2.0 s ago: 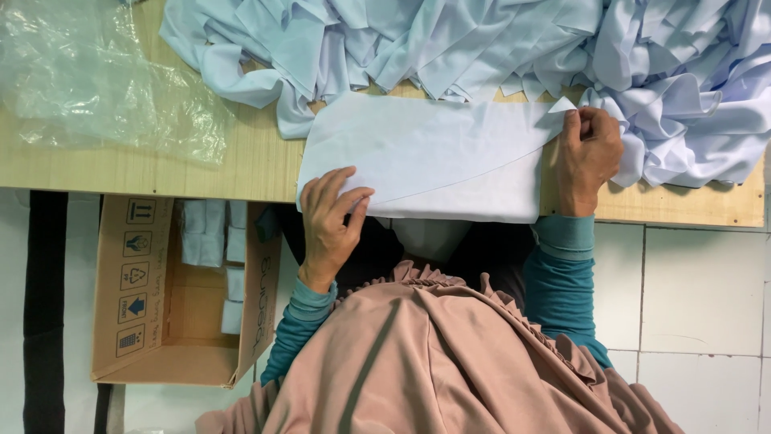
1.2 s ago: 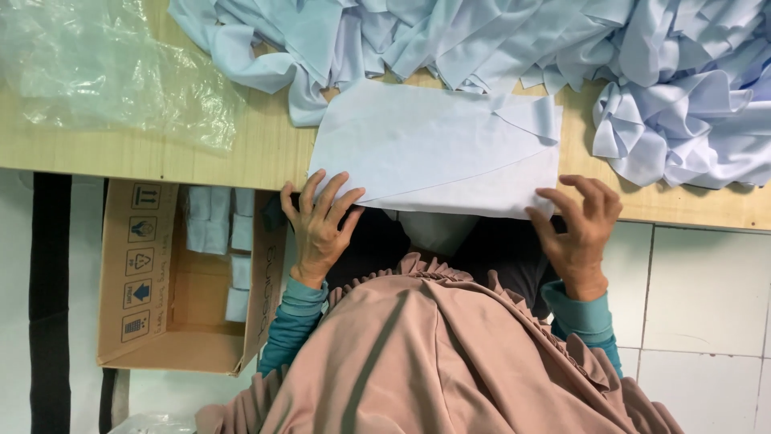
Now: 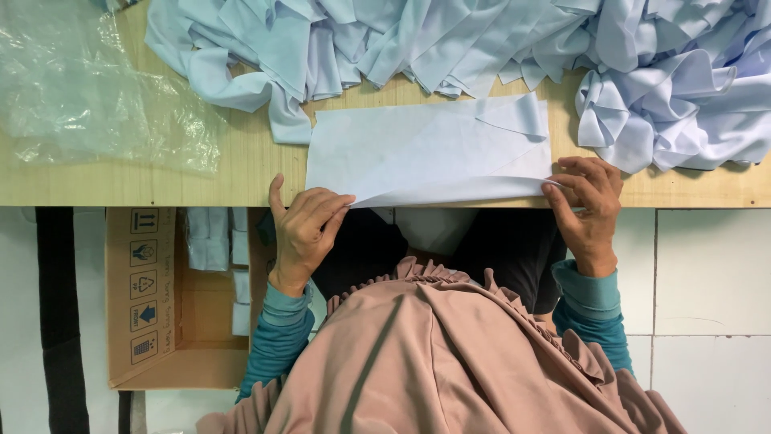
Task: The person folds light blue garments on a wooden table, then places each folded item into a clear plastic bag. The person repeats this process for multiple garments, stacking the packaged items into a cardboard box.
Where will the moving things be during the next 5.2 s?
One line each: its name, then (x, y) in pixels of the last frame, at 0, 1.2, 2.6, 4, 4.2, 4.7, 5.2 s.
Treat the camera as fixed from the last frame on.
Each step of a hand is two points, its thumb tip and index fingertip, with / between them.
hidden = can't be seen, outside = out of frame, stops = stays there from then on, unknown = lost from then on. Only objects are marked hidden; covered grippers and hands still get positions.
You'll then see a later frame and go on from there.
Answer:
light blue garment: (429, 152) (431, 149) (427, 151) (435, 168) stops
left hand: (347, 203)/(352, 197) (330, 118)/(333, 101) (325, 130)/(335, 122) (322, 178)/(335, 171) (318, 187)/(329, 176) (319, 202)/(329, 192) (322, 199)/(340, 193)
right hand: (544, 182)/(549, 179) (537, 102)/(545, 87) (538, 113)/(531, 102) (550, 164)/(537, 155) (557, 161)/(538, 155) (561, 163)/(545, 154) (566, 164)/(544, 155)

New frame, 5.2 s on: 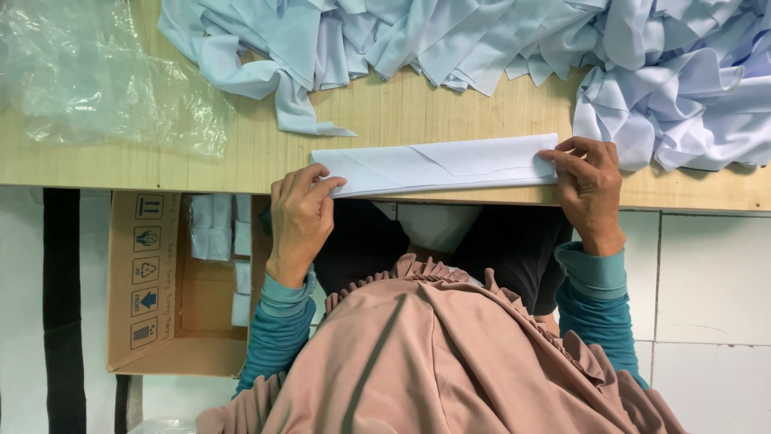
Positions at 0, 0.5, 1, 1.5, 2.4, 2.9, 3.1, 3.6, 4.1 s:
light blue garment: (436, 165) (430, 162) (428, 164) (417, 164) (412, 164) (417, 166) (429, 165) (421, 168) (421, 167)
left hand: (323, 189)/(341, 183) (504, 159)/(521, 151) (511, 164)/(518, 147) (494, 148)/(512, 115) (488, 152)/(505, 129) (495, 153)/(505, 134) (493, 149)/(507, 120) (496, 154)/(505, 116) (483, 144)/(488, 104)
right hand: (566, 161)/(543, 151) (543, 143)/(569, 142) (532, 153)/(549, 134) (514, 159)/(540, 109) (510, 162)/(532, 147) (506, 159)/(521, 143) (529, 153)/(540, 134) (514, 163)/(519, 123) (514, 171)/(516, 127)

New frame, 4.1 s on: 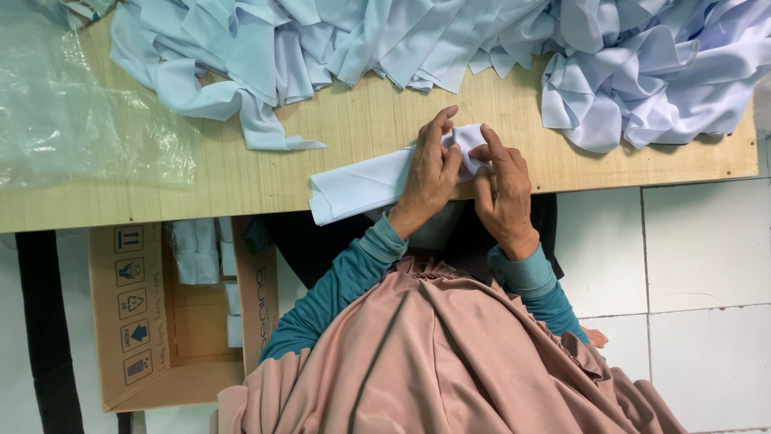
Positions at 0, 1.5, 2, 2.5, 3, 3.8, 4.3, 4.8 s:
light blue garment: (395, 175) (393, 176) (372, 183) (370, 182) (369, 182) (417, 167) stops
left hand: (454, 146)/(454, 106) (438, 166)/(442, 152) (429, 174)/(429, 121) (408, 160)/(406, 120) (410, 162)/(414, 144) (400, 151)/(409, 136) (391, 135)/(403, 127) (392, 151)/(414, 134)
right hand: (486, 170)/(483, 128) (460, 160)/(469, 136) (446, 174)/(436, 130) (435, 162)/(433, 132) (433, 156)/(433, 130) (424, 132)/(414, 90) (412, 118)/(407, 83) (446, 133)/(436, 129)

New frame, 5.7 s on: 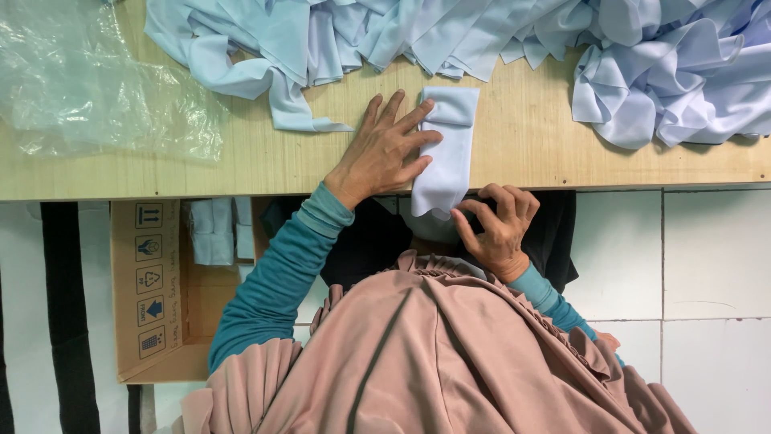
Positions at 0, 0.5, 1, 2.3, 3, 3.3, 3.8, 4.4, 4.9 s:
light blue garment: (445, 151) (445, 152) (446, 150) (446, 131) (447, 131) (448, 131) (447, 121) stops
left hand: (427, 159)/(438, 138) (443, 171)/(443, 129) (447, 179)/(448, 135) (443, 162)/(428, 128) (423, 154)/(441, 136) (424, 155)/(440, 137) (444, 159)/(435, 136) (428, 135)/(433, 120) (446, 155)/(438, 121)
right hand: (459, 210)/(463, 209) (451, 211)/(458, 217) (466, 208)/(471, 197) (460, 133)/(464, 138) (459, 131)/(470, 133) (453, 175)/(455, 150) (465, 142)/(464, 133) (460, 125)/(461, 116) (457, 148)/(456, 123)

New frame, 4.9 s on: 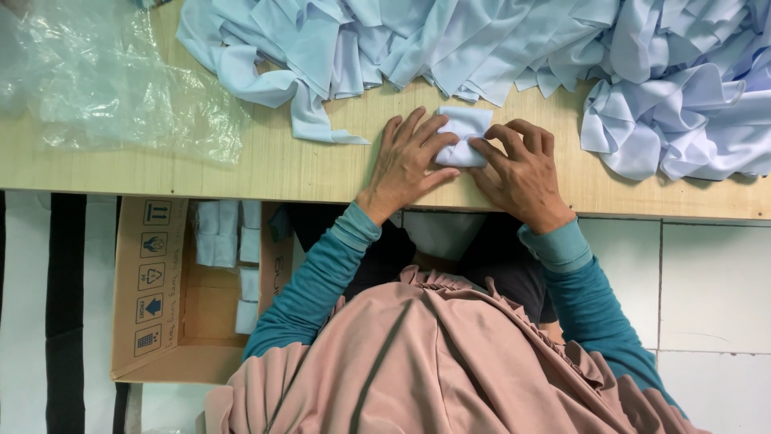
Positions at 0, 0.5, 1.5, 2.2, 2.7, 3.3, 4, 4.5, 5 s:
left hand: (461, 173)/(455, 141) (454, 133)/(454, 114) (447, 128)/(438, 93) (448, 124)/(436, 117) (445, 116)/(437, 111) (467, 160)/(467, 117) (467, 161)/(471, 118) (325, 169)/(312, 136) (219, 194)/(202, 173)
right hand: (473, 167)/(474, 143) (480, 131)/(480, 113) (461, 138)/(476, 124) (453, 161)/(457, 149) (456, 158)/(454, 148) (447, 188)/(459, 146) (455, 186)/(472, 142) (345, 192)/(330, 161) (224, 155)/(202, 144)

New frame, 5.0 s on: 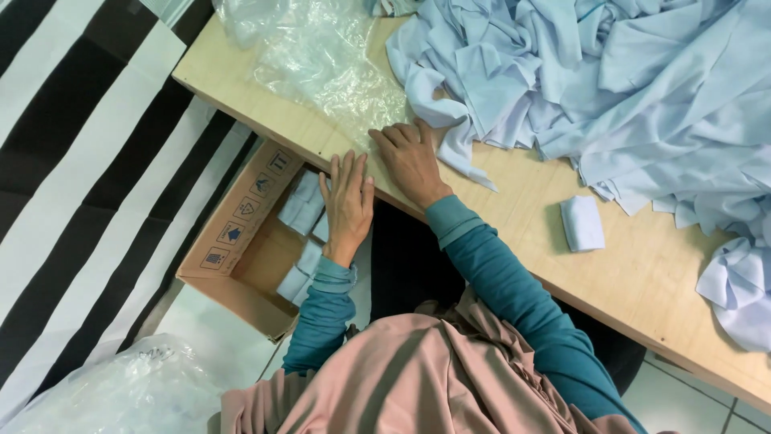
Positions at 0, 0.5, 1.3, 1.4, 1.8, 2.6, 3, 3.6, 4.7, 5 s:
light blue garment: (582, 224) (582, 224) (582, 224) (582, 224) (585, 220) (536, 218) (517, 206) (492, 189) (463, 155) (447, 149)
clear plastic bag: (355, 94) (358, 100) (420, 163) (429, 166) (431, 165) (432, 167) (436, 169) (441, 166) (428, 163) (421, 162)
left hand: (371, 177)/(365, 155) (373, 174)/(361, 148) (459, 206)/(462, 190) (466, 205)/(468, 193) (499, 209)/(493, 198) (499, 198)/(495, 196) (508, 197)/(504, 194) (488, 185)/(480, 155) (481, 204)/(475, 152) (477, 201)/(473, 151)
right hand: (381, 148)/(372, 132) (385, 157)/(384, 152) (513, 165)/(512, 136) (523, 176)/(519, 146) (601, 224)/(616, 223) (545, 220)/(543, 212) (521, 207)/(535, 194) (510, 201)/(516, 183) (506, 191)/(497, 147) (490, 191)/(479, 148)

